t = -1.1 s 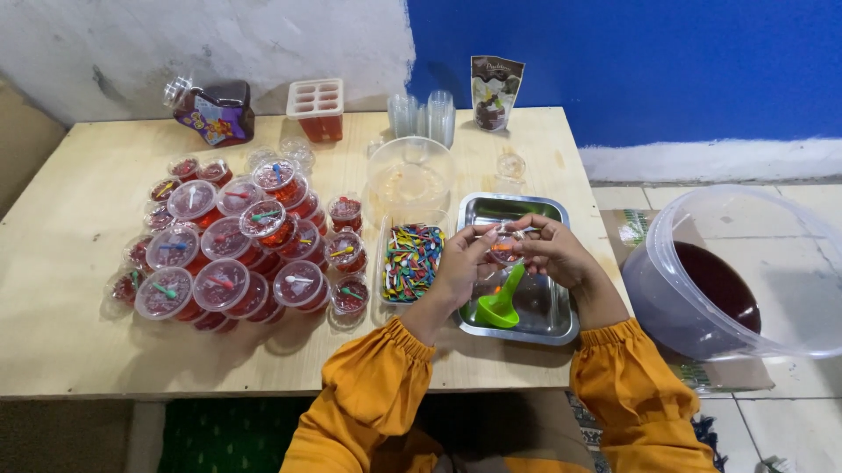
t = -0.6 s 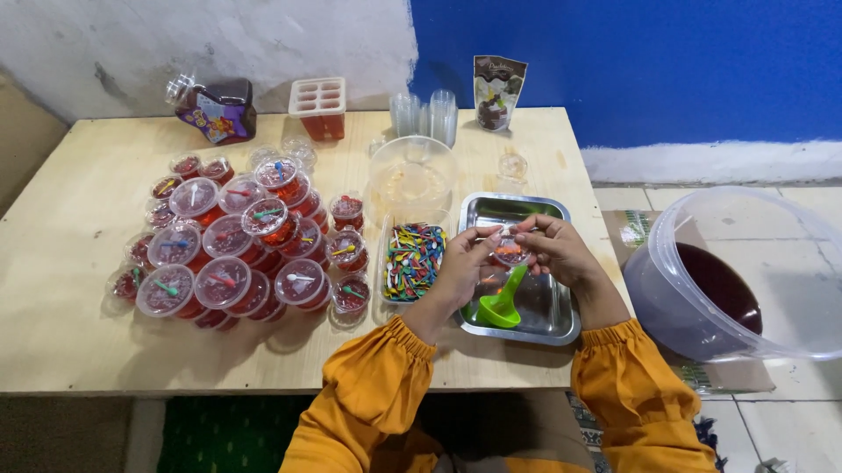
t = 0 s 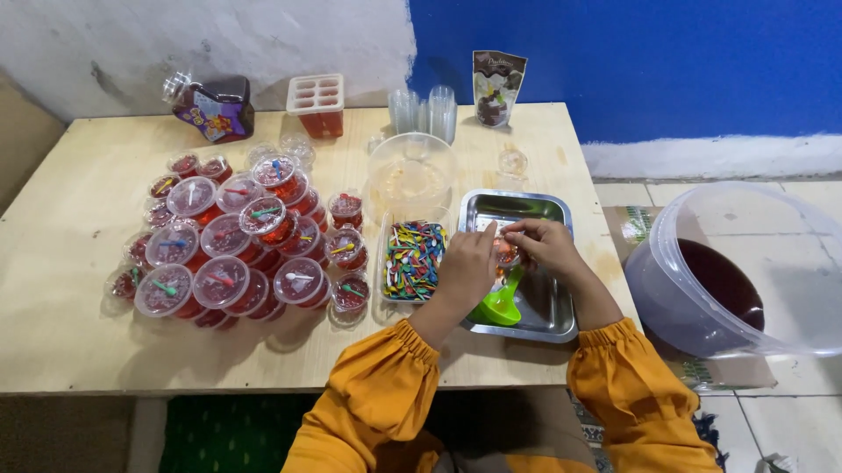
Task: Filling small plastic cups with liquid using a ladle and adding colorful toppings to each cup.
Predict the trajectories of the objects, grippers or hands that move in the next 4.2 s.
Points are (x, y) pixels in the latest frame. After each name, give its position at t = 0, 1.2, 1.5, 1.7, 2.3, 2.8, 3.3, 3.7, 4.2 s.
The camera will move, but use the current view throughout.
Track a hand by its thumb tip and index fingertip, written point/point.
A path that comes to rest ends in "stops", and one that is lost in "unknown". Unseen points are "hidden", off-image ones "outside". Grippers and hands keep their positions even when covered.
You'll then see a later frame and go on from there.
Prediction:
small plastic spoon: hidden hidden hidden hidden (441, 222) (434, 219) (479, 219) (502, 238) (501, 246)
strip of clear tape: (500, 234) (500, 226) hidden hidden hidden hidden (482, 217) (502, 235) (502, 244)
left hand: (496, 247)/(496, 225) (439, 231)/(446, 223) (433, 241)/(438, 226) (432, 242)/(437, 231) (435, 234)/(434, 227) (425, 227)/(428, 224) (471, 223)/(470, 220) (494, 238)/(492, 238) (483, 247)/(487, 249)
right hand: (506, 235)/(505, 231) (502, 229)/(503, 225) (453, 231)/(453, 227) (446, 233)/(446, 226) (444, 224)/(448, 220) (442, 219)/(442, 217) (488, 221)/(487, 213) (508, 238)/(507, 229) (507, 246)/(504, 241)

